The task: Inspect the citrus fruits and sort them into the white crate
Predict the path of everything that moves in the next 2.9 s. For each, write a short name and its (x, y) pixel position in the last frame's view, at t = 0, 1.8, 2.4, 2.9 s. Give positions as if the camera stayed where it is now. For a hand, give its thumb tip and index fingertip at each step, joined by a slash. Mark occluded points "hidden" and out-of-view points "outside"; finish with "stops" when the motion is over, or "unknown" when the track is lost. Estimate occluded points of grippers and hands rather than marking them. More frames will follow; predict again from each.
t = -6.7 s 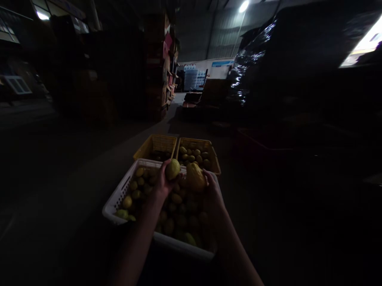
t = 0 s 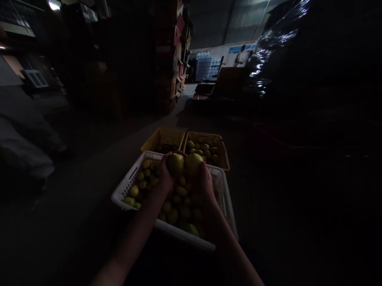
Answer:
left hand: (171, 151)/(178, 153) (167, 154)/(171, 147) (168, 149)/(174, 149) (165, 148)/(170, 153)
right hand: (202, 161)/(191, 159) (200, 163)/(193, 161) (191, 167)/(194, 160) (188, 176)/(193, 159)

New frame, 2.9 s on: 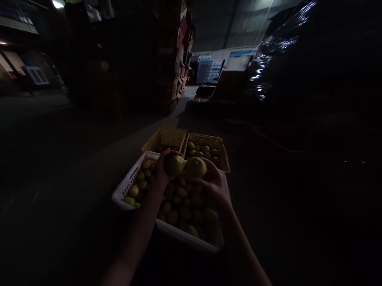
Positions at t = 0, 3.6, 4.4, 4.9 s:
large green citrus fruit: (195, 168) (212, 171) stops
yellow-green citrus fruit: (174, 165) (186, 163) stops
left hand: (169, 148)/(174, 153) (180, 156)/(186, 147) stops
right hand: (192, 177)/(197, 160) (213, 173)/(222, 164) (212, 168)/(216, 161) (204, 176)/(219, 164)

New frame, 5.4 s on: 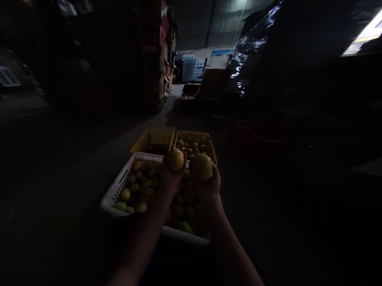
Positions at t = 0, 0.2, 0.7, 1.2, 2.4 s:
yellow-green citrus fruit: (174, 160) (174, 155) (173, 154) (183, 161) (178, 166)
left hand: (168, 154)/(172, 145) (166, 153)/(172, 147) (166, 150)/(175, 146) (187, 166)/(175, 158) (173, 157)/(176, 153)

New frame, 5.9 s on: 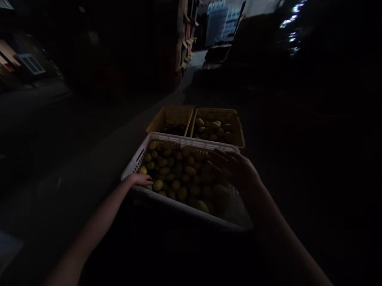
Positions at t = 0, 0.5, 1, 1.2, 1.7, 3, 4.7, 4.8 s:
rough yellow-green citrus fruit: hidden hidden hidden hidden hidden (223, 161) hidden (215, 156)
smooth yellow citrus fruit: (158, 185) (158, 185) (158, 185) (158, 185) (158, 185) (157, 186) hidden (193, 151)
left hand: (152, 185)/(151, 184) (160, 168)/(160, 167) (169, 157)/(162, 152) (170, 156)/(160, 151) (171, 160)/(163, 150) (155, 192)/(161, 185) unknown

